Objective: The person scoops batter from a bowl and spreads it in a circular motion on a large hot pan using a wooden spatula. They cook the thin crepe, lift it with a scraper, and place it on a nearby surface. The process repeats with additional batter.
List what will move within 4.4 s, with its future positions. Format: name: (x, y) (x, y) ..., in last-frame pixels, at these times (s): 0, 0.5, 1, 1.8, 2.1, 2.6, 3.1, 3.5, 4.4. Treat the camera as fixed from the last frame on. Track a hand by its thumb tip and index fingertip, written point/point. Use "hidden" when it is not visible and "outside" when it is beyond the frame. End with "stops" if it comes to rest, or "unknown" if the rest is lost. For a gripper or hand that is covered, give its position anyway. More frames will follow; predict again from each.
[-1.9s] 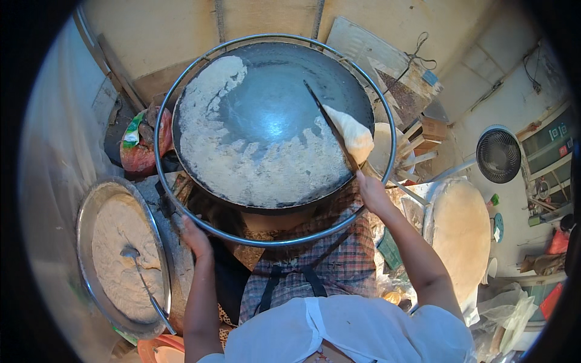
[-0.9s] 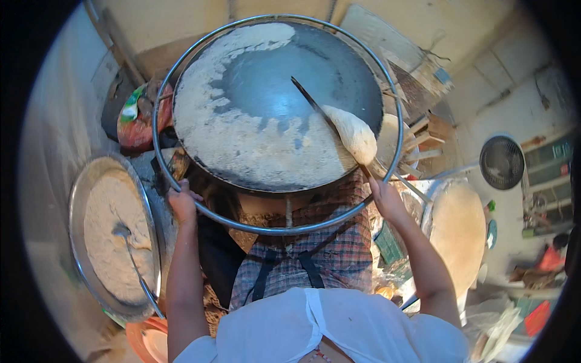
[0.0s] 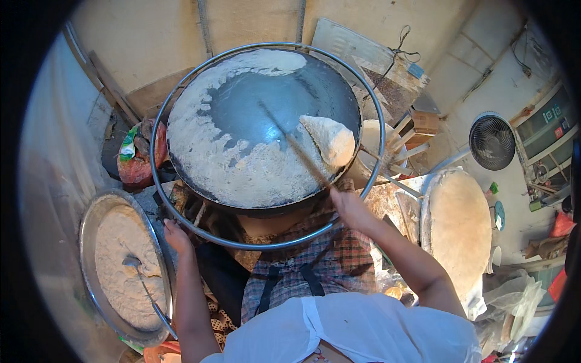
thin dark wooden spatula: (297, 147) (323, 141) (316, 132) (298, 173) (296, 163) (315, 153) (294, 143) (335, 162) (294, 168)
lump of dough: (330, 140) (341, 142) (337, 140) (339, 147) (330, 144) (331, 148) (316, 143) (312, 143) (272, 143)
left hand: (167, 220)/(179, 221) (193, 215)/(194, 218) (189, 222)/(196, 224) (194, 215)/(196, 218) (161, 218)/(169, 219) (179, 206)/(187, 211) (165, 193)/(174, 203) (166, 190)/(176, 200) (212, 229)/(235, 237)
right hand: (333, 197)/(336, 201) (362, 195)/(362, 195) (346, 185)/(346, 181) (346, 223)/(348, 218) (338, 206)/(337, 204) (368, 197)/(371, 207) (342, 189)/(339, 182) (345, 215)/(350, 214) (312, 215)/(323, 214)

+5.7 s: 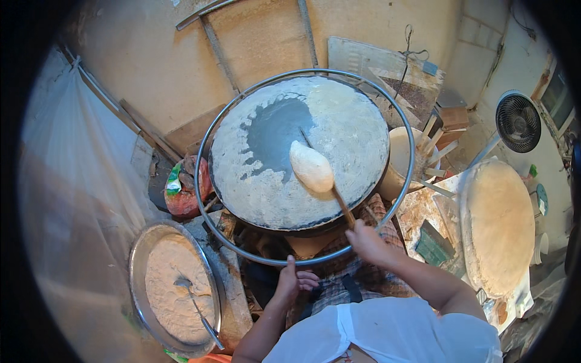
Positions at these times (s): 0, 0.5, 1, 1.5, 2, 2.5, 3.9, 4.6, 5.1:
thin dark wooden spatula: (330, 183) (314, 181) (345, 173) (325, 186) (331, 170) (341, 178) (350, 173) (365, 141) (337, 168)
lump of dough: (312, 168) (295, 174) (306, 176) (311, 175) (310, 173) (320, 167) (317, 156) (316, 145) (309, 136)
left hand: (289, 257)/(310, 271) (262, 257)/(285, 259) (297, 261)/(310, 276) (313, 256)/(328, 272) (271, 256)/(292, 262) (285, 255)/(299, 267) (295, 259)/(306, 270) (351, 276)/(350, 276) (206, 309)/(193, 309)
right hand: (348, 232)/(358, 232) (340, 223)/(349, 224) (361, 222)/(370, 225) (343, 234)/(352, 234) (359, 212)/(366, 213) (355, 222)/(363, 223) (368, 219)/(376, 220) (382, 188)/(388, 190) (353, 208)/(356, 210)

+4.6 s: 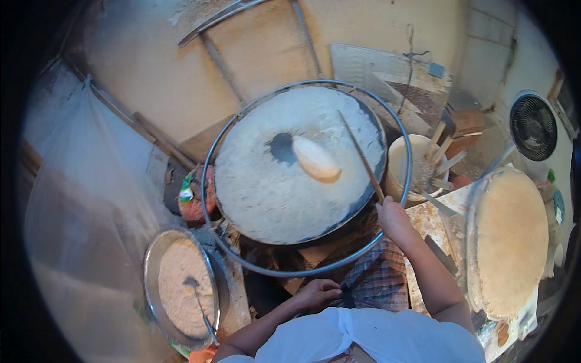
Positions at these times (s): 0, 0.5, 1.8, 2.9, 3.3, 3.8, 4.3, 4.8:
large round griddle with steel ring: (300, 164) (300, 163) (300, 163) (300, 163) (294, 164) (299, 163) (302, 171) (309, 172)
thin dark wooden spatula: (361, 156) (331, 184) (297, 190) (325, 154) (308, 220) (355, 160) (355, 141) (366, 143)
lump of dough: (315, 158) (309, 149) (286, 159) (199, 287) hidden hidden hidden hidden
metal ladle: (202, 309) (199, 300) (230, 216) (194, 320) stops
left hand: (340, 291)/(341, 290) (209, 307)/(198, 306) (236, 232)/(242, 248) (189, 306)/(193, 308) (257, 255)/(270, 260) (291, 249)/(298, 251) (222, 236)/(231, 240) (210, 220)/(219, 228)
right hand: (376, 206)/(384, 207) (346, 225)/(350, 226) (310, 232)/(320, 236) (339, 197)/(346, 198) (350, 264)/(357, 260) (391, 205)/(400, 201) (382, 178)/(390, 185) (401, 193)/(406, 189)

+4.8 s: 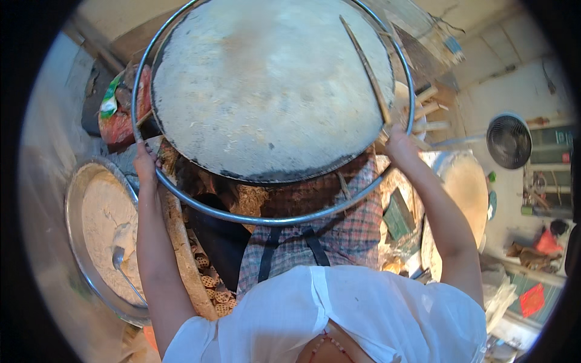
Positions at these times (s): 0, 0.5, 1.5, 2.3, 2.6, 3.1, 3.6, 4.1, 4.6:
large round griddle with steel ring: (272, 83) (275, 81) (302, 82) (289, 78) stops
thin dark wooden spatula: (367, 73) (410, 176) hidden hidden hidden hidden hidden hidden hidden
long flat bamboo scraper: hidden hidden (411, 203) (396, 149) (368, 143) (295, 187) (306, 187) (363, 179) (299, 200)
left hand: (139, 140)/(150, 151) (218, 210)/(234, 218) (358, 225)/(343, 233) (400, 132)/(391, 108) (369, 125)/(359, 107) (274, 176)/(268, 156) (282, 169)/(277, 146) (359, 170)/(357, 147) (274, 190)/(265, 168)
right hand: (392, 139)/(396, 136) (409, 210)/(415, 211) (410, 267)/(410, 268) (400, 243)/(407, 222) (390, 246)/(393, 224) (364, 259)/(361, 239) (364, 261)/(362, 241) (381, 271)/(385, 252) (372, 253)/(367, 235)

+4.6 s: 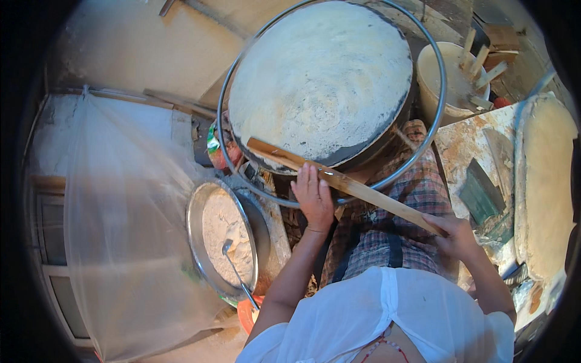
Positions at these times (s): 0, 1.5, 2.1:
long flat bamboo scraper: (349, 186) (377, 82) (330, 182)
left hand: (328, 180)/(316, 164) (364, 65)/(348, 60) (302, 173)/(297, 163)
right hand: (441, 239)/(430, 218) (441, 168)/(435, 139) (411, 242)/(403, 214)

